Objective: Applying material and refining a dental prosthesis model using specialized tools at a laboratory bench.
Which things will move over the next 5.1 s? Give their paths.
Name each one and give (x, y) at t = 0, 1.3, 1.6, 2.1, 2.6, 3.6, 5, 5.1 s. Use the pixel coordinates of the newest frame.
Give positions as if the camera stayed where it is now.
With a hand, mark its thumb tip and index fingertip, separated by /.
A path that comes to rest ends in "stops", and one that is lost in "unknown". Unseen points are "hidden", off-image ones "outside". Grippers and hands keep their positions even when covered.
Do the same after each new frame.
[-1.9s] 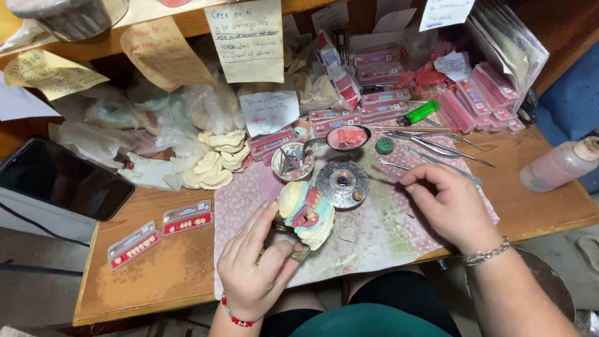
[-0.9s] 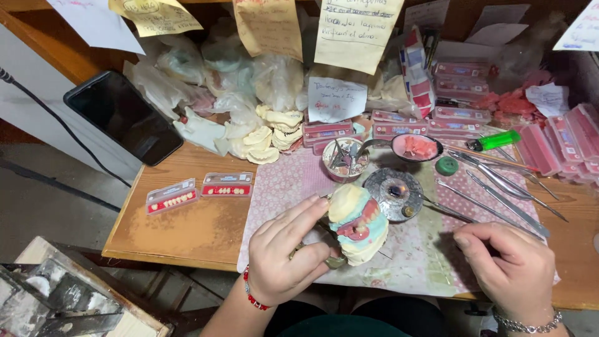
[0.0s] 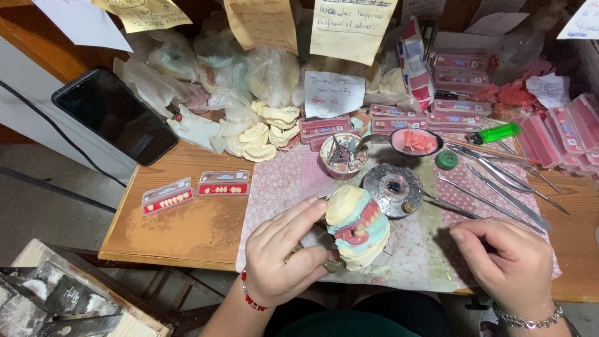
dental models on hinged metal articulator: (355, 228) (339, 239) (334, 239) (294, 215) (297, 209) (293, 206) (300, 201) (299, 203)
left hand: (331, 254)/(324, 252) (290, 244)/(338, 195) (287, 244)/(327, 191) (264, 206)/(257, 154) (285, 193)/(274, 164) (287, 188)/(269, 157) (287, 203)/(272, 153) (295, 203)/(283, 168)
right hand: (456, 229)/(458, 235) (347, 269)/(341, 214) (344, 273)/(339, 211) (331, 269)/(335, 205) (331, 240)/(338, 203) (365, 233)/(376, 191) (466, 119)/(487, 98) (493, 150)/(528, 134)

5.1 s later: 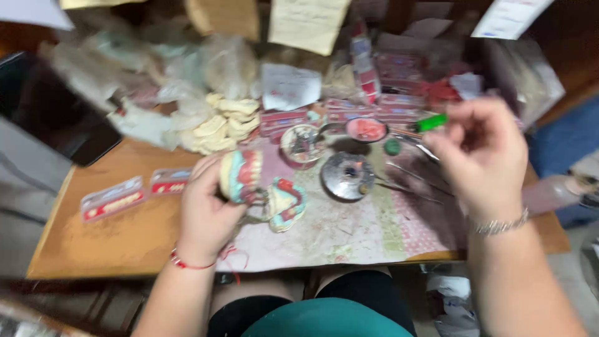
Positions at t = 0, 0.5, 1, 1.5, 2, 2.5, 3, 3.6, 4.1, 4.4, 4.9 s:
dental models on hinged metal articulator: (262, 192) (248, 191) (251, 221) (243, 235) (246, 229) (238, 231) (266, 221) (271, 216) (269, 209) (267, 213) (269, 222)
plastic bottle of pink liquid: (552, 194) (564, 197) (402, 226) (334, 237) (334, 242) (334, 239) (498, 202) (519, 205) stops
flat-handled steel scalpel: (442, 175) (442, 175) (442, 175) (442, 175) (442, 175) (442, 175) (442, 175) (442, 175) (442, 175) (434, 175) (346, 232)
left hand: (258, 192)/(244, 158) (241, 184)/(239, 174) (222, 212)/(236, 211) (234, 273)/(240, 232) (224, 220)/(231, 234) (229, 224)/(224, 218) (260, 214)/(248, 202) (266, 218)/(256, 198) (273, 220)/(240, 181) (268, 235)/(242, 182) (277, 238)/(263, 215)
right hand: (428, 132)/(453, 117) (512, 203)/(554, 187) (381, 247)/(416, 212) (323, 261)/(342, 214) (318, 265)/(340, 220) (320, 263)/(338, 222) (484, 213)/(524, 195) (547, 210)/(557, 218) (452, 183)/(447, 175) (452, 193)/(447, 181) (359, 244)/(348, 235)

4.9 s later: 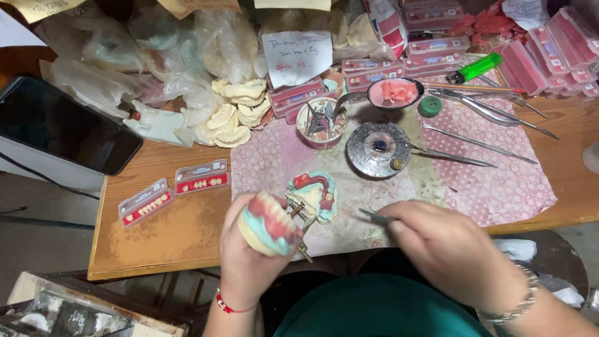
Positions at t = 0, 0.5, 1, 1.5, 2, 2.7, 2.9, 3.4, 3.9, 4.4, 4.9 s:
dental models on hinged metal articulator: (288, 216) (288, 236) (281, 232) (284, 233) (285, 216) (282, 216) (285, 215) (290, 217) stops
flat-handled steel scalpel: (377, 217) (347, 211) (341, 205) (343, 206) (348, 205) (347, 201) (345, 204) (344, 208) (339, 204) stops
left hand: (302, 229)/(283, 207) (306, 254)/(276, 237) (301, 248)/(274, 234) (310, 252)/(275, 237) (299, 238)/(279, 206) (237, 179)/(255, 172) (286, 184)/(296, 158) (321, 207)/(332, 181) stops
right hand: (394, 227)/(381, 218) (334, 226)/(379, 223) (330, 227)/(376, 211) (335, 226)/(374, 211) (341, 219)/(384, 214) (333, 224)/(370, 222) (331, 224)/(355, 215) (328, 224)/(356, 220) (326, 221)/(363, 224) (344, 212)/(373, 218) (334, 217)/(368, 216)

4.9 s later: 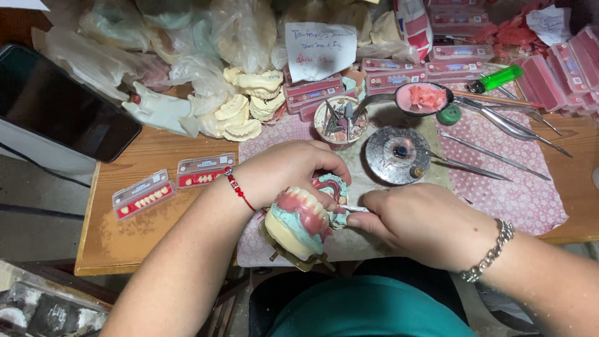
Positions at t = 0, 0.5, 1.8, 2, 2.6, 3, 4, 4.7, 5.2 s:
flat-handled steel scalpel: (357, 210) (351, 210) (346, 213) (345, 214) (346, 215) (351, 216) (357, 210) (351, 212) (350, 215)
right hand: (351, 223)/(384, 224) (350, 225)/(378, 223) (351, 216)/(380, 235) (350, 216)/(381, 236) (352, 217)/(380, 236) (352, 225)/(381, 225) (350, 227)/(381, 217) (349, 226)/(379, 231) (352, 217)/(376, 242)

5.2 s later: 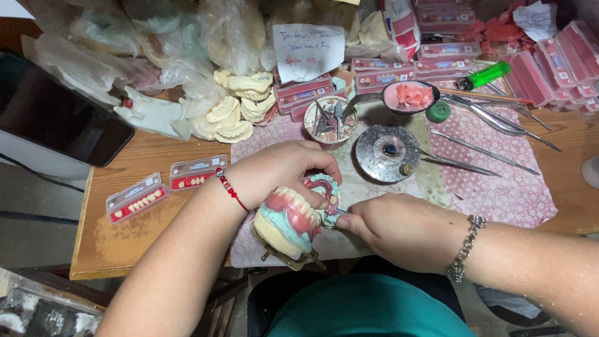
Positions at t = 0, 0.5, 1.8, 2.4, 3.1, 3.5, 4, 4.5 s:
right hand: (343, 215)/(367, 240) (342, 214)/(370, 238) (345, 215)/(353, 209) (345, 211)/(353, 206) (346, 224)/(378, 225) (341, 222)/(375, 221) (339, 215)/(369, 231) (342, 211)/(373, 229)

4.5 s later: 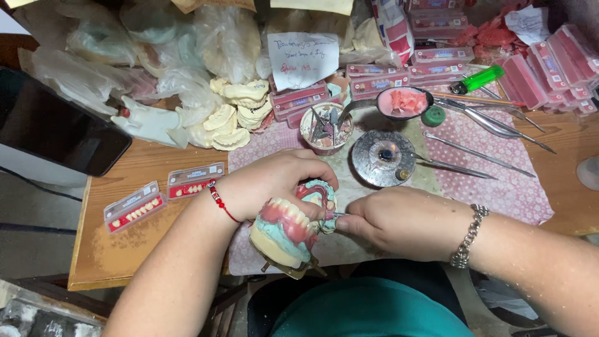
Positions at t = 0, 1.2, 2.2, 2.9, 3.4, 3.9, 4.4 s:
right hand: (338, 218)/(370, 235) (339, 220)/(373, 247) (338, 221)/(368, 244) (338, 219)/(369, 245) (338, 221)/(369, 244) (344, 218)/(372, 238) (344, 219)/(370, 235)

